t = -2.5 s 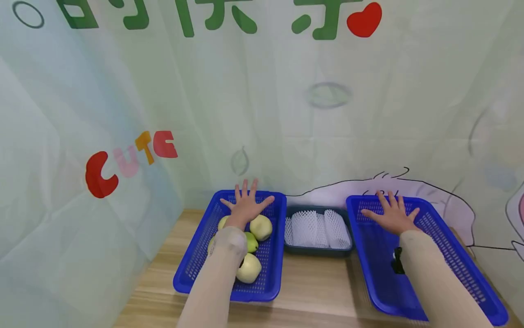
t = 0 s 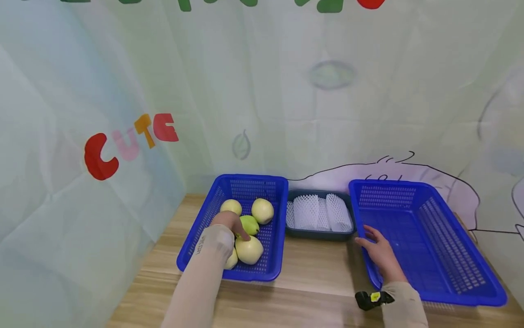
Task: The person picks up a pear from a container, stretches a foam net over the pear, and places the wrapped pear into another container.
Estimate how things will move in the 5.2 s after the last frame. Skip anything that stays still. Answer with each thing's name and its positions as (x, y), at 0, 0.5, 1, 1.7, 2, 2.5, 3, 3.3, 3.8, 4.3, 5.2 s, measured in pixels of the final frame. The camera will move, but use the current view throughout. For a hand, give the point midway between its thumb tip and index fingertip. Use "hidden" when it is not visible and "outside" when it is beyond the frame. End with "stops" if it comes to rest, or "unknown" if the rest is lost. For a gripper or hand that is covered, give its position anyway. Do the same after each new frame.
pale yellow pear: (249, 250) (254, 256) (259, 256) (265, 224) (272, 207) (288, 203) (308, 208) (309, 209) (313, 219) (316, 226) (320, 241)
left hand: (233, 233) (243, 247) (253, 252) (260, 215) (265, 204) (280, 201) (298, 205) (299, 206) (302, 216) (306, 222) (311, 238)

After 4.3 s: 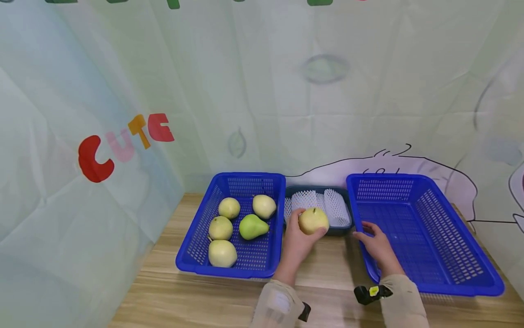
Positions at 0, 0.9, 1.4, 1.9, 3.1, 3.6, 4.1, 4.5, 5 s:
pale yellow pear: (314, 222) (318, 238) (320, 245) stops
left hand: (304, 218) (309, 234) (311, 243) (312, 245) (309, 244) (282, 228) (275, 234) stops
right hand: (348, 227) (347, 227) (348, 227) (347, 227) (348, 227) (347, 227) (344, 220) (324, 209) (329, 201)

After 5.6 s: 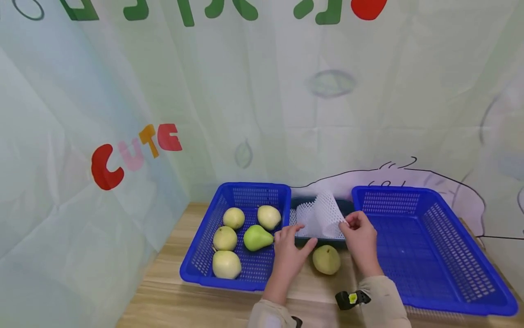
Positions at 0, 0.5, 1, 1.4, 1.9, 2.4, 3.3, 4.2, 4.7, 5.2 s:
white foam net sleeve: (329, 216) (320, 220) (313, 221) (314, 218) (318, 218) (323, 240) (324, 252) stops
left hand: (298, 230) (303, 229) (283, 225) (283, 227) (281, 227) (299, 236) (299, 247) (300, 253) stops
right hand: (334, 222) (322, 229) (325, 224) (329, 224) (336, 224) (327, 230) (330, 246) (332, 251) (333, 250) (331, 247)

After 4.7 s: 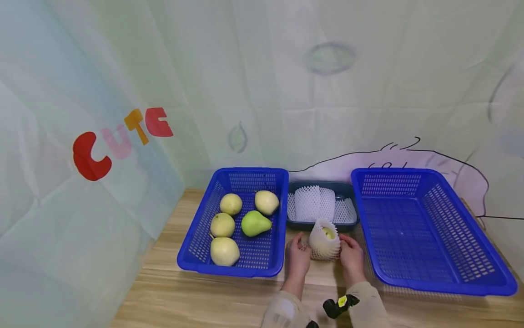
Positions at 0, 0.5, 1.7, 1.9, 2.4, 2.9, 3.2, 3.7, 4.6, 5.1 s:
pale yellow pear: (324, 243) (324, 243) (324, 244) (324, 244) (324, 243) (323, 242) (324, 239) (350, 190) (389, 187) (380, 192)
white foam net sleeve: (324, 240) (325, 239) (325, 240) (325, 240) (325, 239) (325, 238) (326, 235) (356, 185) (393, 182) (382, 188)
left hand: (296, 237) (300, 238) (276, 226) (277, 229) stops
right hand: (332, 236) (330, 233) (327, 237) (323, 238) (314, 242) (314, 241) (315, 238) (340, 193) (378, 189) (372, 196)

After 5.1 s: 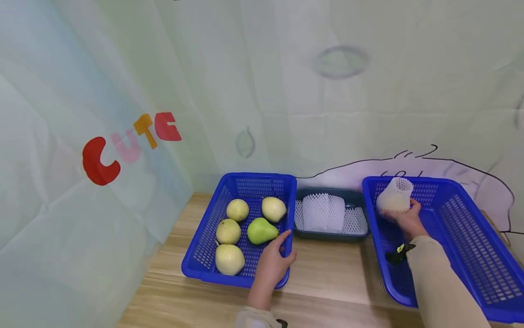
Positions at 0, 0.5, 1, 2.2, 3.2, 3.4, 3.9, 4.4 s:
right hand: (384, 205) (378, 205) (373, 210) (395, 194) (361, 227) stops

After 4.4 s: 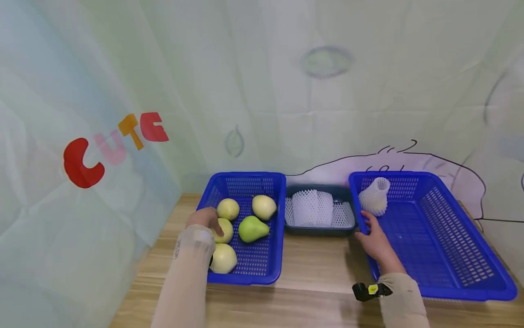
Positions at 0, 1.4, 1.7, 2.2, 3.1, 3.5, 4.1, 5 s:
pale yellow pear: (221, 231) (230, 213) (241, 199) (262, 193) (297, 204) (307, 207) (314, 215) (321, 232)
left hand: (211, 227) (227, 205) (237, 194) (253, 187) (287, 198) (297, 200) (305, 209) (312, 226)

